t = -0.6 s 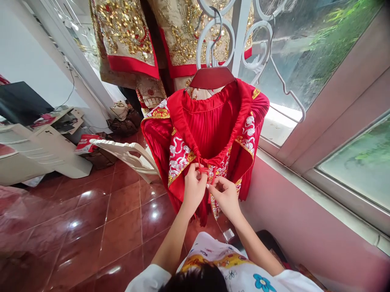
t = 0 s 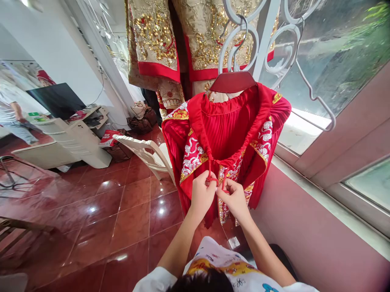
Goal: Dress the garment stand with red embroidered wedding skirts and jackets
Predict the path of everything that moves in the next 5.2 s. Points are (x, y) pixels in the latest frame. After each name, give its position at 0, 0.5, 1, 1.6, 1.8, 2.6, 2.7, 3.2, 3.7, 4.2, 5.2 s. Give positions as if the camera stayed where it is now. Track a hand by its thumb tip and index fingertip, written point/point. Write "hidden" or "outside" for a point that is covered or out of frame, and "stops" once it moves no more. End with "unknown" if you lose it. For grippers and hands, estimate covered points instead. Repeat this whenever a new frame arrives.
red embroidered pleated skirt: (222, 154) (221, 155) (220, 155) (221, 155) (222, 157) (224, 164) (225, 164) (231, 166) (234, 170) (227, 167) (226, 163)
left hand: (212, 182)/(215, 183) (210, 180)/(212, 176) (216, 187)/(216, 186) (209, 186)/(204, 189) (198, 178)/(186, 184) (218, 162)/(208, 161) (216, 161)/(209, 164) (228, 159)/(223, 167) (190, 104)/(184, 119) (183, 127)/(184, 126) (225, 128)/(225, 129)
right hand: (216, 189)/(224, 194) (218, 182)/(227, 191) (216, 184)/(229, 193) (225, 184)/(231, 197) (234, 188)/(227, 181) (241, 160)/(239, 162) (233, 165)/(232, 169) (231, 157)/(244, 167) (261, 119)/(277, 134) (248, 157)/(251, 160) (238, 124)/(234, 128)

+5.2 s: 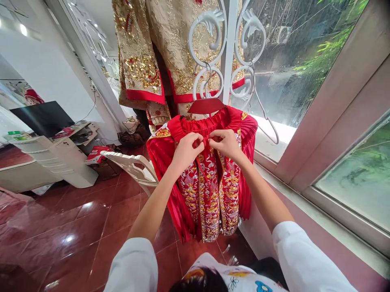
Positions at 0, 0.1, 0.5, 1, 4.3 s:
left hand: (201, 143)/(202, 145) (191, 143)/(191, 145) (194, 139)/(190, 138) (188, 142)/(183, 142) (232, 127)/(225, 120)
right hand: (213, 140)/(211, 143) (219, 140)/(218, 142) (217, 137)/(217, 136) (224, 136)/(225, 132) (248, 133)/(249, 133)

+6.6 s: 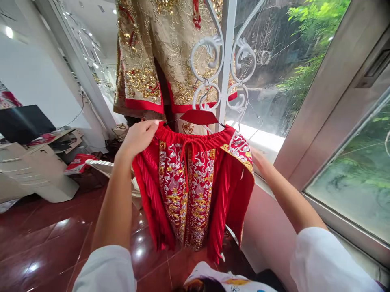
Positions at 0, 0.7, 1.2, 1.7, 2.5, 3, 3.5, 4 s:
red embroidered pleated skirt: (192, 187) (201, 187) (198, 183) (198, 184) (202, 166) (194, 174) (196, 198) (196, 198)
left hand: (159, 124)/(162, 125) (167, 134)/(165, 130) (167, 129)/(170, 129) (160, 123)/(165, 127) (166, 172)/(186, 162) unknown

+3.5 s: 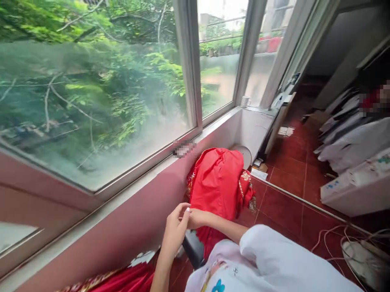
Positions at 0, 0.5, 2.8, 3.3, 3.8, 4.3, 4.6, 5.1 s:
red embroidered jacket: (218, 188) (222, 181) hidden hidden hidden hidden hidden hidden
left hand: (188, 208)/(191, 206) (205, 163)/(202, 159) unknown

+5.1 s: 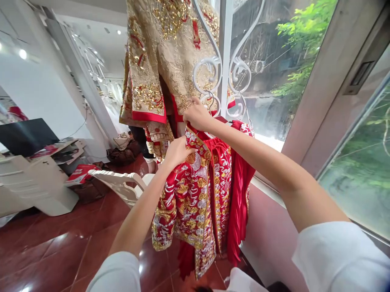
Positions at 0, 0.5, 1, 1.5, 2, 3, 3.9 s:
red embroidered jacket: (186, 195) (172, 193) (165, 194) (170, 188) (171, 185) (168, 185) (165, 174)
dark red hanger: (218, 121) (218, 121) (218, 121) (218, 121) (218, 121) (205, 125) (213, 129)
left hand: (197, 149)/(192, 144) (188, 141)/(190, 144) (203, 133)/(202, 132) (204, 135)/(204, 134) (204, 134)/(202, 133) (198, 120)/(194, 120) (221, 129)/(222, 129)
right hand: (190, 118)/(186, 123) (231, 128)/(232, 132) (220, 140)/(217, 143) (213, 144)/(213, 146) (217, 148)/(215, 148) (215, 138)/(218, 139) (224, 127)/(222, 128)

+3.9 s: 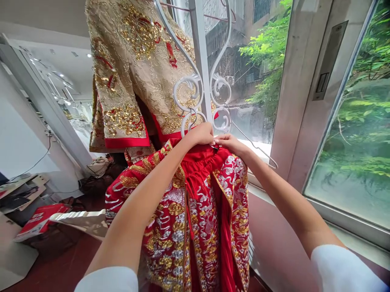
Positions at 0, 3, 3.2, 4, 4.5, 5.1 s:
red embroidered jacket: (155, 211) hidden (155, 200) (179, 208) (176, 202) (180, 215)
left hand: (212, 144)/(212, 144) (225, 151)/(222, 153) (224, 148)/(221, 149) (257, 157)/(258, 147) (256, 178)/(261, 172) (209, 189)/(216, 180)

